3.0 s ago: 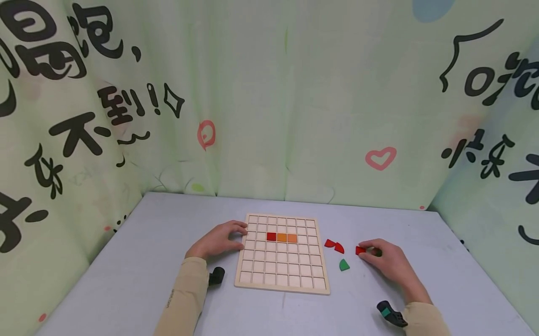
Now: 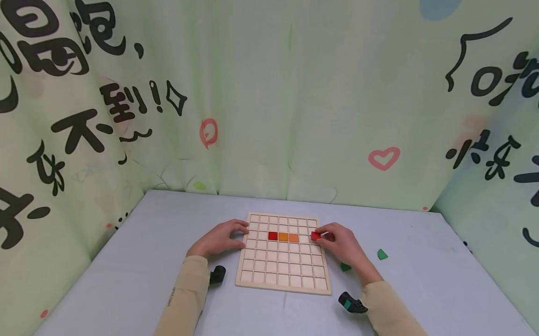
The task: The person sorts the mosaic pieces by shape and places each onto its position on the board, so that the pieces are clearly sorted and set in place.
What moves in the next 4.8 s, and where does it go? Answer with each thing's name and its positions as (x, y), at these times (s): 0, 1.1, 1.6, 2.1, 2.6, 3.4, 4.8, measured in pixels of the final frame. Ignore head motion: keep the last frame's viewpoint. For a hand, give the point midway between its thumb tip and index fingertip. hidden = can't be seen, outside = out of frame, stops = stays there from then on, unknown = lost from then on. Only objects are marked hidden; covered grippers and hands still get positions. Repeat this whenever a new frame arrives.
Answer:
red square tile: (316, 236) (305, 237) stops
right hand: (323, 235) (312, 235) (313, 236) (312, 236) (313, 236) (310, 236) (342, 237)

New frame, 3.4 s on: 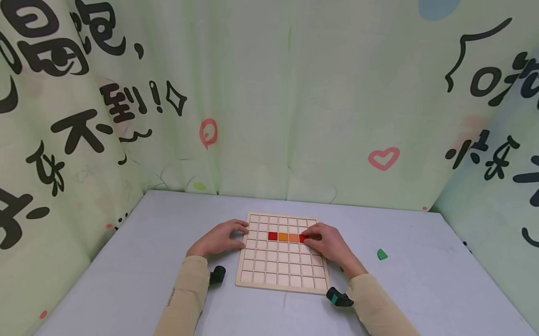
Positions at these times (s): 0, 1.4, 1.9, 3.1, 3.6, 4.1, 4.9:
green quarter-circle tile: (382, 254) (382, 254) (382, 254) (372, 254) (372, 253) (369, 253) (355, 245)
right hand: (309, 236) (342, 238) (383, 244) (381, 252) (377, 253) (375, 254) (360, 245)

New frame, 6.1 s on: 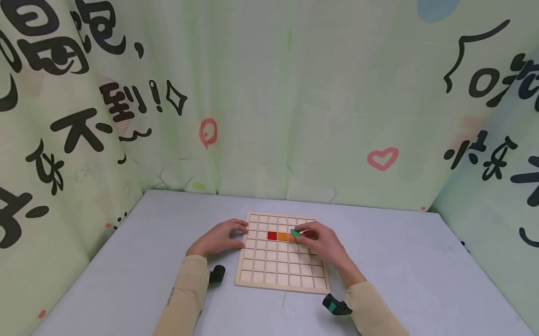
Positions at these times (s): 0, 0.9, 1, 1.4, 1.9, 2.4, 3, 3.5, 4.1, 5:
green quarter-circle tile: (296, 233) (274, 242) stops
right hand: (302, 234) (282, 241) (281, 242) (279, 244) (279, 243) (279, 243) (280, 243) (286, 239) (306, 237) (359, 248)

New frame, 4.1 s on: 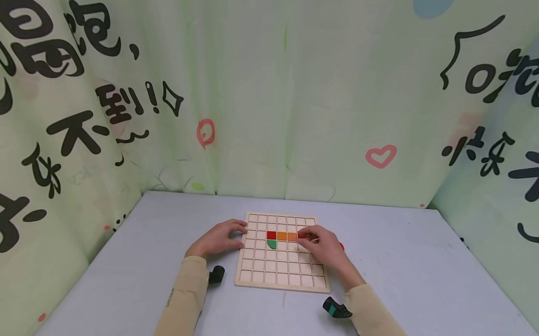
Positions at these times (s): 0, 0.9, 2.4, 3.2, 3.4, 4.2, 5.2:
green quarter-circle tile: (344, 263) (344, 263) (345, 262) (353, 261) stops
right hand: (305, 236) (358, 246) (351, 258) (356, 259) stops

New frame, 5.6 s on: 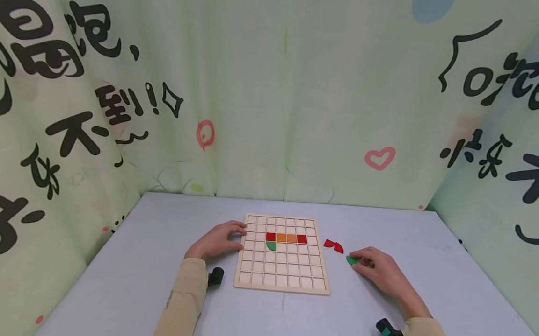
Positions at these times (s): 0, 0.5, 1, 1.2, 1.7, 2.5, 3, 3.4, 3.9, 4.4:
green quarter-circle tile: (351, 260) (344, 252) (325, 243) (319, 240) (298, 239) (282, 246) stops
right hand: (356, 259) (349, 251) (331, 243) (324, 239) (305, 239) (289, 245) stops

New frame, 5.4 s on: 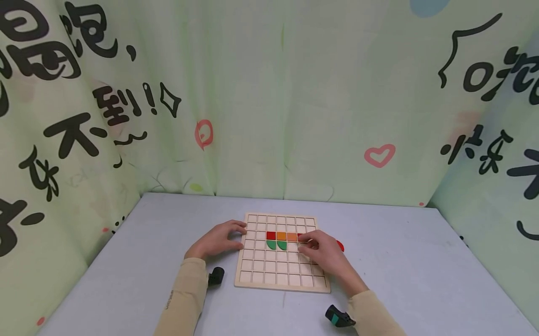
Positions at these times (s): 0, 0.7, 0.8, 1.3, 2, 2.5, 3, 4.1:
right hand: (306, 242) (343, 236) (345, 238) (344, 242) (344, 243) (347, 243) (344, 245) (339, 236)

